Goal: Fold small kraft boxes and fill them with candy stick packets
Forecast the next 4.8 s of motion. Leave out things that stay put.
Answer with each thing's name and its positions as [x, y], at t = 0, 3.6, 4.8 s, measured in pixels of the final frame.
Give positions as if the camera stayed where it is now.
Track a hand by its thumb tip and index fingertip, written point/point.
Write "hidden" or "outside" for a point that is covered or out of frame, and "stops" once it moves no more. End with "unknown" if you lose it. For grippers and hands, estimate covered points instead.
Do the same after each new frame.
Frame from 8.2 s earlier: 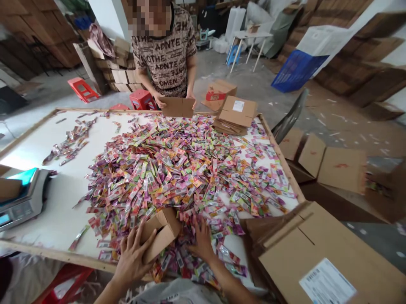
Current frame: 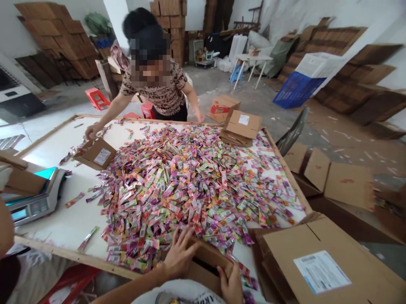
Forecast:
small kraft box with white label: [208, 265] [129, 208] [132, 209]
left hand: [190, 258]/[201, 245] [117, 223]/[124, 218] [125, 218]/[134, 211]
right hand: [220, 262]/[225, 256] [182, 224]/[178, 202] [119, 202]/[117, 195]

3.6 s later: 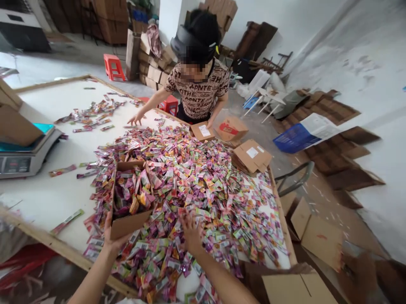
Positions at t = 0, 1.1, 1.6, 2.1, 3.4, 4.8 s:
small kraft box with white label: [130, 203] [121, 210] [26, 210] [14, 219] hidden hidden
small kraft box with white label: [298, 290] hidden hidden hidden outside [242, 297]
left hand: [113, 215]/[122, 212] [125, 214]/[134, 207] unknown
right hand: [181, 237]/[182, 211] [132, 198]/[130, 187] [97, 197]/[102, 187] [110, 211]/[107, 205] outside unknown

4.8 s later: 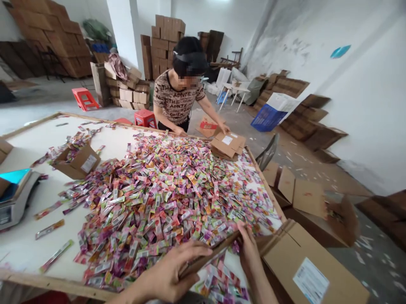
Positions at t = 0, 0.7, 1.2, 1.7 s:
small kraft box with white label: [211, 253] [202, 242] [196, 253] [194, 245]
left hand: [193, 273]/[205, 247] [178, 239]/[177, 221] [175, 255]/[183, 248] [181, 246]/[179, 243]

